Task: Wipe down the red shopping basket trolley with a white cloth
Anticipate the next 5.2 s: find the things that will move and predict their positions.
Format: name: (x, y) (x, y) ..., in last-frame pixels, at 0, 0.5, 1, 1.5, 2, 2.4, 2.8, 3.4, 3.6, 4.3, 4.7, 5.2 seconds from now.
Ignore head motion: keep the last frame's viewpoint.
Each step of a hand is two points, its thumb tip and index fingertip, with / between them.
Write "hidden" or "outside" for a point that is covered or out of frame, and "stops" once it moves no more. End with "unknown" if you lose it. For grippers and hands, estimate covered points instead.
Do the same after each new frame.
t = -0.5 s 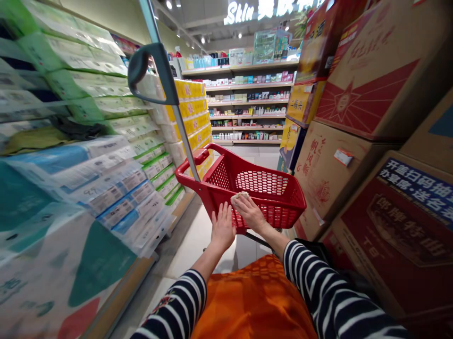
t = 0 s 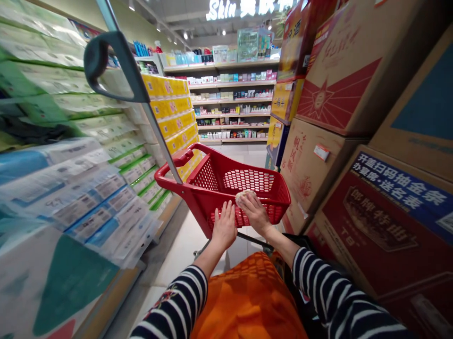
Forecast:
red shopping basket trolley: (228, 188) (227, 193) (227, 192) (228, 193) (227, 188) (228, 191) (228, 198) (231, 196) (232, 192) (238, 191) (241, 191) (237, 183)
white cloth: (243, 198) (258, 218) (273, 225) (277, 212) (255, 194) (230, 199) (220, 198) (233, 192) (220, 184) (222, 118) (231, 175) (235, 185)
left hand: (234, 226)/(234, 206) (249, 235)/(252, 217) (254, 235)/(258, 217) (246, 229)/(249, 211) (227, 221)/(228, 203) (215, 218)/(215, 199) (183, 198)/(174, 179) (183, 203)/(182, 184) (195, 206)/(194, 186) (221, 204)/(224, 185) (220, 199)/(221, 182) (215, 193)/(212, 183)
right hand: (245, 210)/(237, 204) (258, 226)/(250, 219) (276, 230)/(267, 222) (281, 225)/(272, 214) (261, 206)/(251, 197) (236, 212)/(226, 206) (227, 210)/(216, 204) (235, 197)/(229, 192) (223, 187)/(217, 182) (228, 135)/(214, 132) (233, 188)/(221, 185) (236, 193)/(229, 184)

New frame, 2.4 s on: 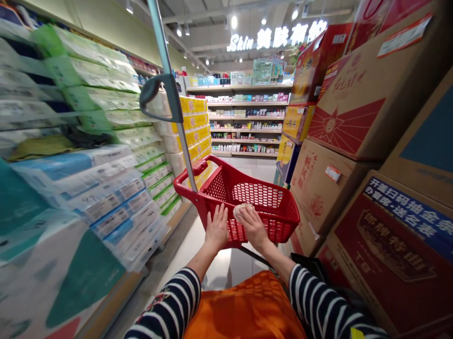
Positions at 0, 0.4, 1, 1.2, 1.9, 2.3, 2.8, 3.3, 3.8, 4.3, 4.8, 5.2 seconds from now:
red shopping basket trolley: (239, 203) (240, 210) (242, 208) (244, 205) (250, 204) (253, 204) (249, 197) (253, 200) (251, 198) (255, 199) (253, 204) (249, 201)
white cloth: (241, 211) (231, 210) (244, 205) (233, 196) (244, 139) (245, 189) (248, 198) (262, 199) (260, 197) (277, 193) (280, 192) (265, 189)
left hand: (225, 229)/(227, 210) (198, 206)/(192, 188) (198, 211)/(198, 193) (209, 214)/(209, 195) (234, 215)/(237, 197) (233, 210)/(235, 194) (229, 204)/(226, 194) (244, 205)/(239, 190) (256, 206)/(248, 192) (238, 203)/(233, 188) (239, 208)/(238, 191) (235, 208)/(239, 190)
right hand: (246, 225)/(237, 218) (237, 222)/(228, 215) (246, 210)/(240, 205) (236, 199)/(231, 193) (248, 154)/(236, 150) (246, 201)/(236, 197) (249, 206)/(242, 196) (262, 202)/(254, 197) (260, 206)/(252, 200) (277, 197)/(269, 191) (279, 196)/(271, 187) (267, 195)/(259, 189)

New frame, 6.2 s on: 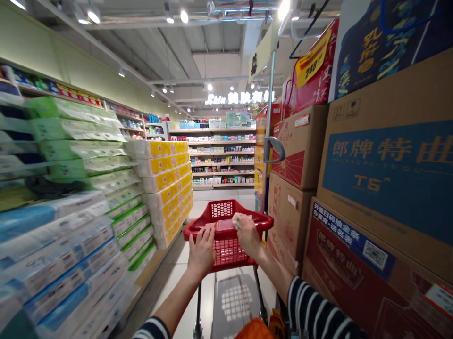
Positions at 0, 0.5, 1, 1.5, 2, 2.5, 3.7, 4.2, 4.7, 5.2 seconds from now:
white cloth: (238, 220) (226, 220) (224, 223) (212, 225) (223, 221) (226, 221) (214, 226) (237, 224) (241, 217) (237, 223)
left hand: (210, 247)/(215, 227) (203, 246)/(204, 227) (228, 229)/(224, 220) (208, 230)/(209, 220) (219, 231)/(221, 218) (224, 231)/(228, 220) (213, 237)/(217, 224) (233, 235)/(237, 223) (242, 232)/(245, 219) (215, 239)/(213, 226)
right hand: (242, 226)/(234, 217) (230, 227)/(225, 217) (236, 232)/(237, 217) (239, 234)/(237, 221) (247, 234)/(247, 220) (262, 230)/(261, 214) (252, 231)/(248, 216) (252, 229)/(250, 216) (250, 229)/(246, 216) (238, 231)/(235, 223)

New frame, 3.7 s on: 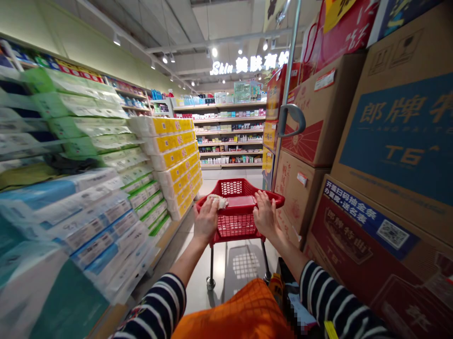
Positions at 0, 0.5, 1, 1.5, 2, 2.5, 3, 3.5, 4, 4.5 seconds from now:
red shopping basket trolley: (236, 209) (236, 209) (237, 207) (236, 208) (235, 209) (234, 212) (232, 212) (231, 211) (224, 211) (219, 215)
white cloth: (219, 202) (242, 200) (246, 194) (242, 200) (241, 198) (265, 197) (256, 196) (224, 205) (241, 197) (255, 203)
left hand: (218, 212)/(222, 200) (237, 211)/(242, 199) (247, 208)/(251, 196) (220, 213)/(219, 202) (218, 211)/(216, 203) (216, 213)/(215, 205) (216, 214)/(212, 207) (219, 215)/(213, 216) (224, 222)/(222, 211) (238, 223)/(232, 210)
right hand: (257, 208)/(254, 193) (257, 205)/(255, 193) (254, 206)/(252, 193) (243, 207)/(240, 200) (245, 207)/(240, 199) (267, 202)/(262, 194) (256, 201)/(251, 193) (225, 215)/(218, 208) (245, 205)/(237, 199) (262, 210)/(253, 202)

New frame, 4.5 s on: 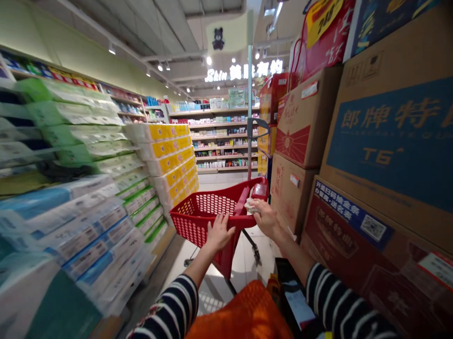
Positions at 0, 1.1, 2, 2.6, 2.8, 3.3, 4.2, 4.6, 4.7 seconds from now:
red shopping basket trolley: (216, 218) (213, 230) (215, 225) (216, 224) (216, 222) (217, 222) stops
white cloth: (251, 205) (254, 209) (230, 216) (200, 226) (214, 224) (179, 229) (235, 213) (240, 214) (255, 209)
left hand: (235, 226)/(229, 214) (220, 242)/(218, 225) (231, 224)/(231, 212) (200, 233)/(204, 224) (211, 234)/(212, 222) (181, 240)/(181, 228) (237, 232)/(237, 214) (218, 236)/(218, 218) (214, 239)/(216, 222)
right hand: (257, 213)/(249, 205) (254, 215)/(250, 208) (232, 228)/(229, 212) (243, 230)/(238, 217) (235, 234)/(230, 222) (240, 231)/(234, 221) (237, 226)/(233, 211) (244, 218)/(239, 213) (257, 212)/(253, 207)

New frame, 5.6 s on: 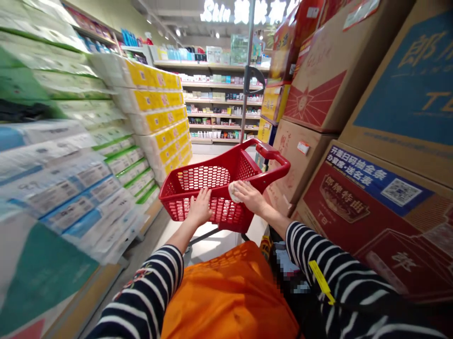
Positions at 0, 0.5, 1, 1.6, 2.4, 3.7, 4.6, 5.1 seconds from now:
white cloth: (234, 191) (168, 196) (174, 206) (189, 204) (207, 203) (238, 206) (208, 207) (204, 214)
left hand: (209, 208)/(210, 190) (163, 242)/(158, 227) (167, 234)/(164, 216) (181, 230)/(178, 211) (200, 229)/(199, 210) (224, 232)/(222, 211) (197, 227)/(196, 208) (184, 229)/(184, 210)
right hand: (239, 197)/(233, 194) (173, 204)/(164, 202) (180, 216)/(172, 213) (193, 213)/(184, 210) (211, 210)/(202, 207) (242, 212)/(234, 209) (211, 215)/(203, 211) (202, 218)/(196, 215)

